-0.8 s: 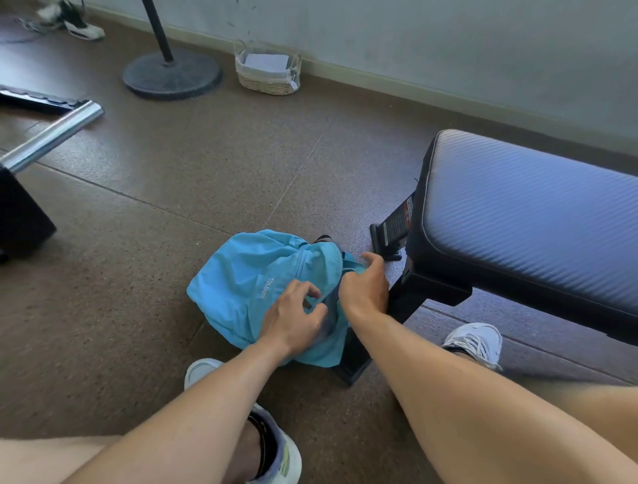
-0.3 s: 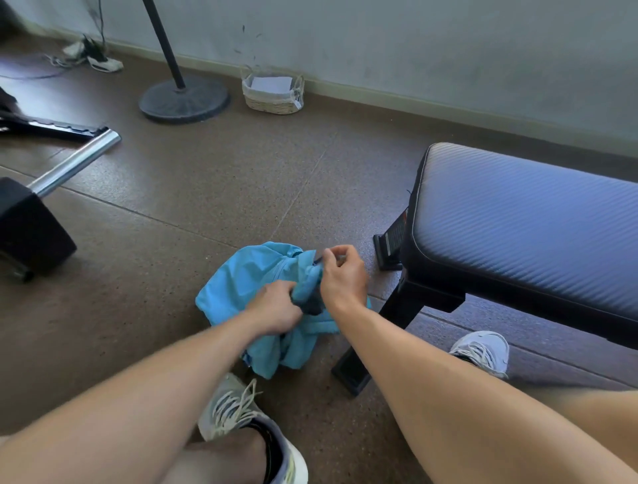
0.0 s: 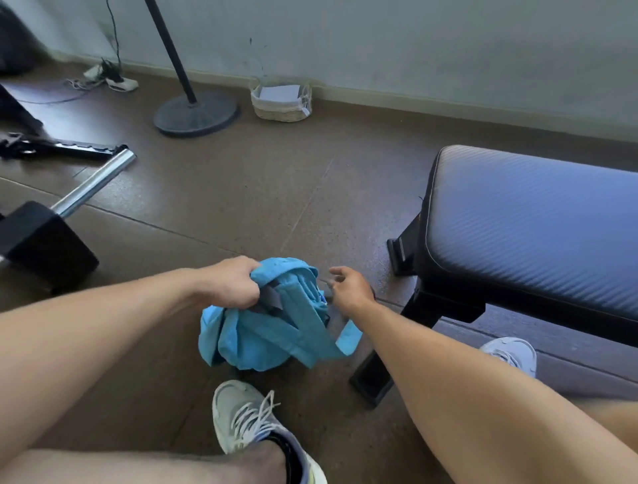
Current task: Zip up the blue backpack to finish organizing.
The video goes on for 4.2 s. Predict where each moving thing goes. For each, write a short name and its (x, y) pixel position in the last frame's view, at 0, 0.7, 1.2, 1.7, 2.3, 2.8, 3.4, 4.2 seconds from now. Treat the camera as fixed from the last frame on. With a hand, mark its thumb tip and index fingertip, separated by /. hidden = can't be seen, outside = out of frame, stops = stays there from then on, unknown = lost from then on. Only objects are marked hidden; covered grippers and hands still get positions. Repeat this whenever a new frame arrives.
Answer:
blue backpack: (274, 317) (253, 307) (244, 289) (274, 250) (320, 306) (332, 313) (339, 305) (300, 273)
left hand: (249, 301)/(269, 300) (217, 282)/(248, 283) (199, 262)/(219, 257) (198, 211)/(215, 200) (331, 303)/(352, 277) (383, 313)/(385, 286) (295, 243)/(296, 226) (283, 226)/(229, 216)
right hand: (334, 283)/(331, 273) (311, 297)/(315, 296) (308, 254)/(300, 266) (344, 161)/(331, 174) (333, 181)/(323, 195) (304, 222)/(316, 213) (289, 219)/(286, 205) (284, 181)/(320, 182)

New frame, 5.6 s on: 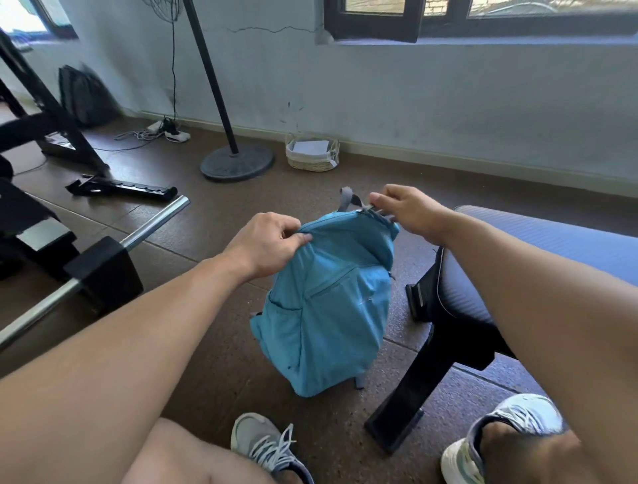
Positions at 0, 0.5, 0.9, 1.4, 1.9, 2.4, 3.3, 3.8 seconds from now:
blue backpack: (327, 299) (331, 314) (319, 311) (296, 313) (302, 322) (309, 320) (352, 352) (361, 353)
left hand: (308, 233)/(283, 247) (347, 244)/(337, 231) (306, 237)/(297, 239) (242, 239)/(237, 243) (276, 245)/(277, 246) (289, 235)/(299, 235) (396, 298)/(393, 299) (386, 263)/(386, 269)
right hand: (368, 193)/(381, 211) (338, 210)/(349, 223) (353, 225)/(363, 239) (357, 281)/(363, 296) (297, 224)/(301, 252) (315, 235)/(313, 240) (438, 279)/(446, 276) (425, 271)/(447, 271)

